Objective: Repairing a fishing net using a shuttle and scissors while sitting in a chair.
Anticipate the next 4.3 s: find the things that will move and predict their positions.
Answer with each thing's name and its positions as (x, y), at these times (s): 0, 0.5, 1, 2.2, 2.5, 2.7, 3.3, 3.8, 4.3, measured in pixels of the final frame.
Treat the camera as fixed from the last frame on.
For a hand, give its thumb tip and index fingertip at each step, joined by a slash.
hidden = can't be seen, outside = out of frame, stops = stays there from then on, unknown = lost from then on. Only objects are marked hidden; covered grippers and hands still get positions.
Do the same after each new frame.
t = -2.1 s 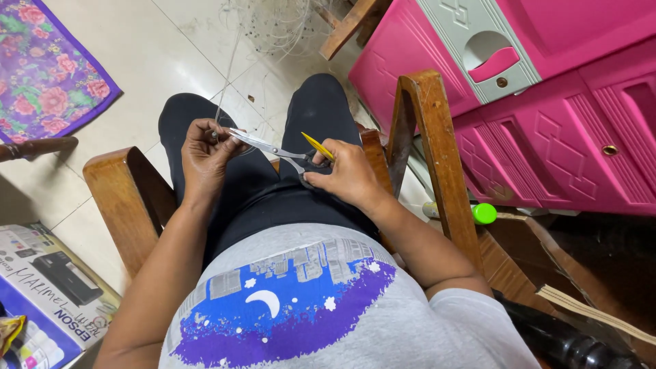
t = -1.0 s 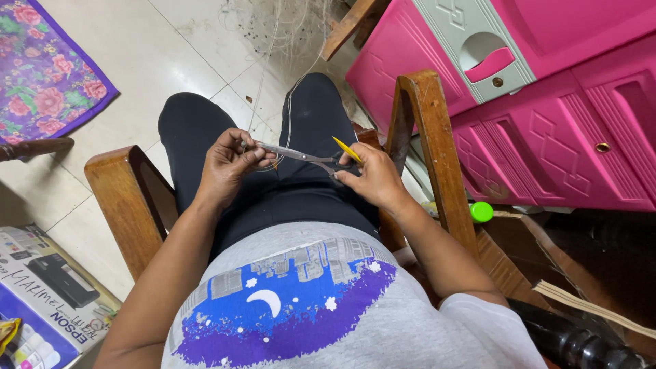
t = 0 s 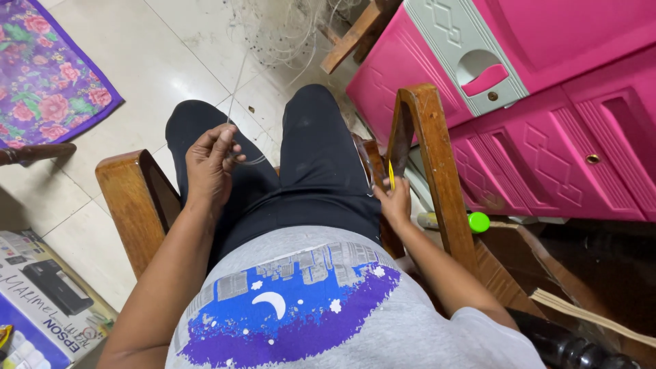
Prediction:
metal scissors with black handles: (367, 174) (373, 185) (374, 193) stops
yellow netting shuttle: (392, 176) (388, 189) (383, 152) (313, 80) (336, 73) (353, 66) (324, 100) (284, 154) (288, 137)
left hand: (229, 130)/(233, 127) (222, 131)/(223, 125) (225, 136)/(224, 136) (262, 160)/(229, 149) (260, 159)/(229, 149) (259, 158)/(228, 149) (261, 158)/(228, 146) (269, 160)/(235, 144) (262, 158)/(230, 144)
right hand: (373, 188)/(385, 184) (378, 199)/(386, 196) (376, 153)/(363, 154) (344, 61)/(283, 74) (368, 60)/(307, 71) (387, 58)/(324, 66) (297, 112)/(295, 107) (273, 157)/(273, 157) (270, 166)/(271, 125)

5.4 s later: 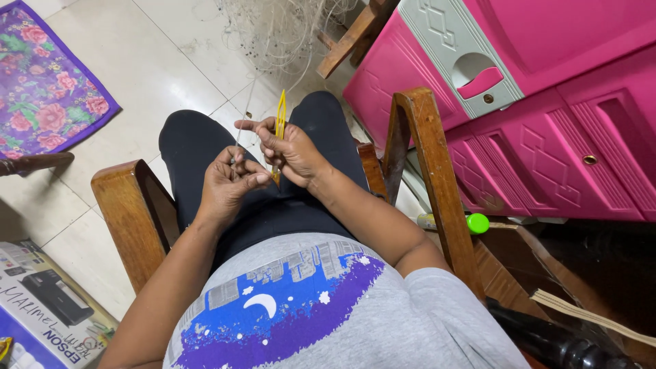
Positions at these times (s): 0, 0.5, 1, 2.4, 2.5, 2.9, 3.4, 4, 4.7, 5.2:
yellow netting shuttle: (280, 131) (298, 129) (291, 147) (271, 129) (261, 104) (209, 98) (191, 102) (233, 92) (233, 112) (239, 132)
left hand: (264, 174)/(239, 160) (250, 161)/(237, 156) (239, 158)/(233, 155) (241, 154)/(230, 153) (241, 157)/(229, 155) (244, 156)/(230, 153) (249, 156)/(235, 157) (242, 156)/(229, 154) (237, 156)/(223, 160) (235, 154)/(224, 157)
right hand: (258, 129)/(259, 132) (269, 133)/(270, 133) (261, 147)/(264, 146) (253, 131)/(255, 135) (241, 119)/(250, 130) (204, 132)/(216, 135) (206, 141)/(215, 141) (219, 145)/(224, 132) (232, 163)/(235, 170) (226, 170)/(232, 171)

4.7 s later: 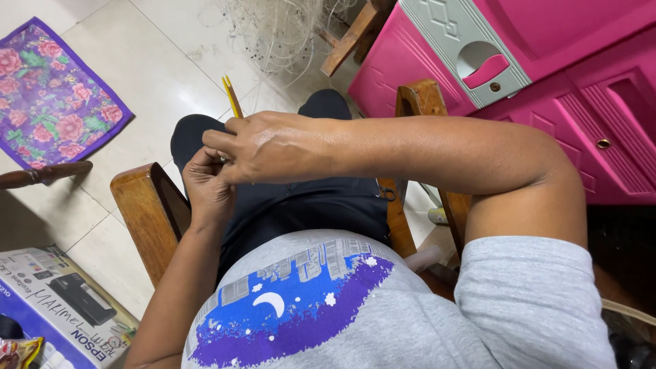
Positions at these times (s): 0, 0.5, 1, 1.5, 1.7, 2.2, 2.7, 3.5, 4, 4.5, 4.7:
yellow netting shuttle: (237, 111) (243, 130) (244, 157) (275, 173) (286, 179) (306, 188) (254, 148) (224, 160) (250, 172) (239, 117) (263, 99)
translucent fishing net with weighted line: (282, 39) (281, 41) (282, 37) (276, 38) (273, 38) (273, 38) (264, 33) stops
left hand: (243, 155)/(230, 160) (241, 153)/(231, 156) (237, 153)/(227, 156) (224, 148)/(214, 149) (227, 151)/(218, 151) (235, 156)/(226, 155) (227, 158)/(218, 155) (236, 161)/(228, 159) (228, 155)/(218, 157) stops
right hand: (237, 160)/(240, 168) (232, 168)/(238, 169) (244, 205)/(248, 213) (271, 189)/(265, 187) (270, 183)/(267, 163) (266, 203)/(257, 203) (259, 153)/(246, 145) (222, 160)/(216, 147) (239, 173)/(237, 171) (248, 116)/(253, 110) (276, 97)/(283, 90)

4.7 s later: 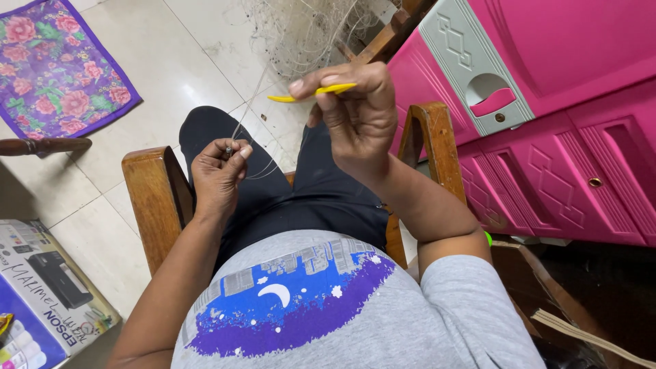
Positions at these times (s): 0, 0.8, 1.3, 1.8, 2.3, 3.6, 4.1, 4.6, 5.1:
yellow netting shuttle: (314, 93) (273, 87) (258, 95) (270, 165) (320, 171) (282, 163) (268, 157) (257, 169) (308, 184)
left hand: (249, 150)/(239, 151) (250, 150)/(242, 149) (251, 152)/(243, 150) (250, 150)/(242, 149) (247, 148)/(238, 146) (256, 169)/(253, 160) (234, 154)/(256, 161) (225, 166)/(262, 167) (240, 161)/(234, 148)
right hand: (326, 93)/(334, 87) (253, 125)/(255, 134) (250, 131)/(255, 136) (266, 199)/(263, 199) (309, 175)/(306, 162) (287, 172)/(272, 164) (271, 156)/(268, 153) (257, 171)/(251, 166) (302, 187)/(300, 186)

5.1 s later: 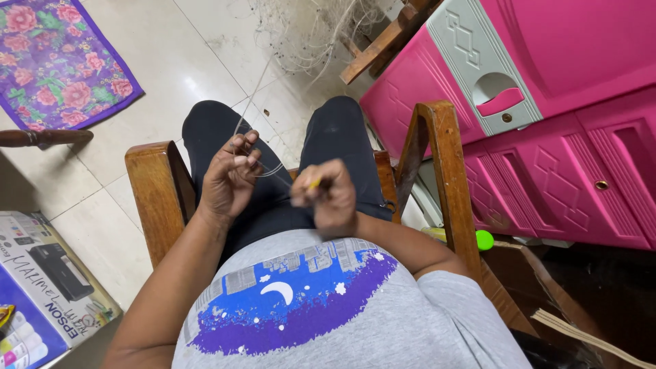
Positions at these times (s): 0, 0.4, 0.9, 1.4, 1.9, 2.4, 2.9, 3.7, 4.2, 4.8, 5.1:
yellow netting shuttle: (315, 184) (320, 166) (339, 152) (340, 159) (299, 197) (299, 199) (299, 201) (301, 199) (286, 204) (299, 177) (286, 161)
translucent fishing net with weighted line: (302, 43) (306, 43) (306, 43) (310, 42) (308, 42) (307, 37) (305, 40) (302, 41) (312, 35) (330, 25) (327, 20)
left hand: (245, 158)/(239, 145) (247, 144)/(247, 141) (234, 140)/(238, 140) (233, 141)/(238, 142) (238, 137)/(242, 137) (237, 132)/(258, 137) (246, 136)/(261, 132) (250, 137)/(259, 133) (269, 150)/(275, 147) (258, 162)/(242, 155) (262, 168)/(248, 160)
right hand: (309, 187)/(307, 185) (310, 170)/(304, 163) (324, 155)/(321, 155) (323, 168)/(320, 167) (288, 200)/(272, 197) (286, 206)/(272, 201) (286, 209)/(274, 205) (288, 205)/(274, 201) (283, 207)/(265, 205) (304, 175)/(290, 166) (292, 163)/(297, 145)

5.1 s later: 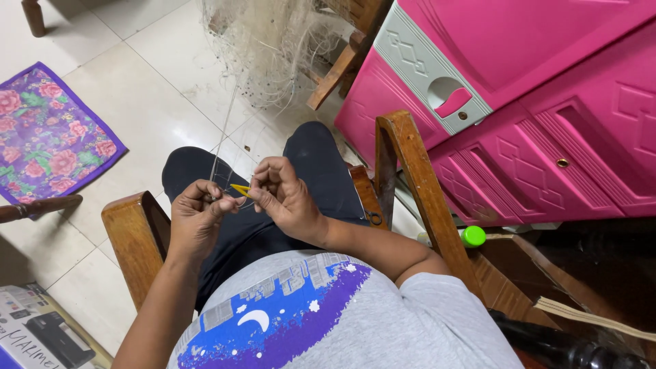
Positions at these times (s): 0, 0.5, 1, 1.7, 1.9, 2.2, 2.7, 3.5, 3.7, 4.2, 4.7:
yellow netting shuttle: (246, 191) (278, 171) (316, 183) (222, 142) (224, 157) (214, 212) (282, 191) (283, 190) (267, 217) (267, 226) (273, 212)
translucent fishing net with weighted line: (266, 59) (255, 56) (248, 63) (244, 63) (249, 62) (253, 62) (252, 72) (254, 72) (253, 76) (254, 78) (261, 82)
left hand: (230, 201)/(216, 196) (210, 192)/(194, 190) (199, 187)/(185, 188) (193, 195)/(181, 192) (199, 193)/(191, 189) (219, 197)/(210, 195) (228, 196)/(220, 196) (217, 188)/(210, 196) (216, 191)/(208, 197) (228, 189)/(216, 193) (235, 205)/(231, 194)
right hand: (252, 191)/(254, 174) (272, 174)/(269, 166) (327, 183)/(321, 178) (195, 157)/(198, 167) (205, 175)/(207, 185) (208, 243)/(205, 243) (293, 183)/(284, 190) (273, 195)/(262, 185) (261, 223)/(247, 214) (259, 229)/(241, 222) (260, 224)/(246, 217)

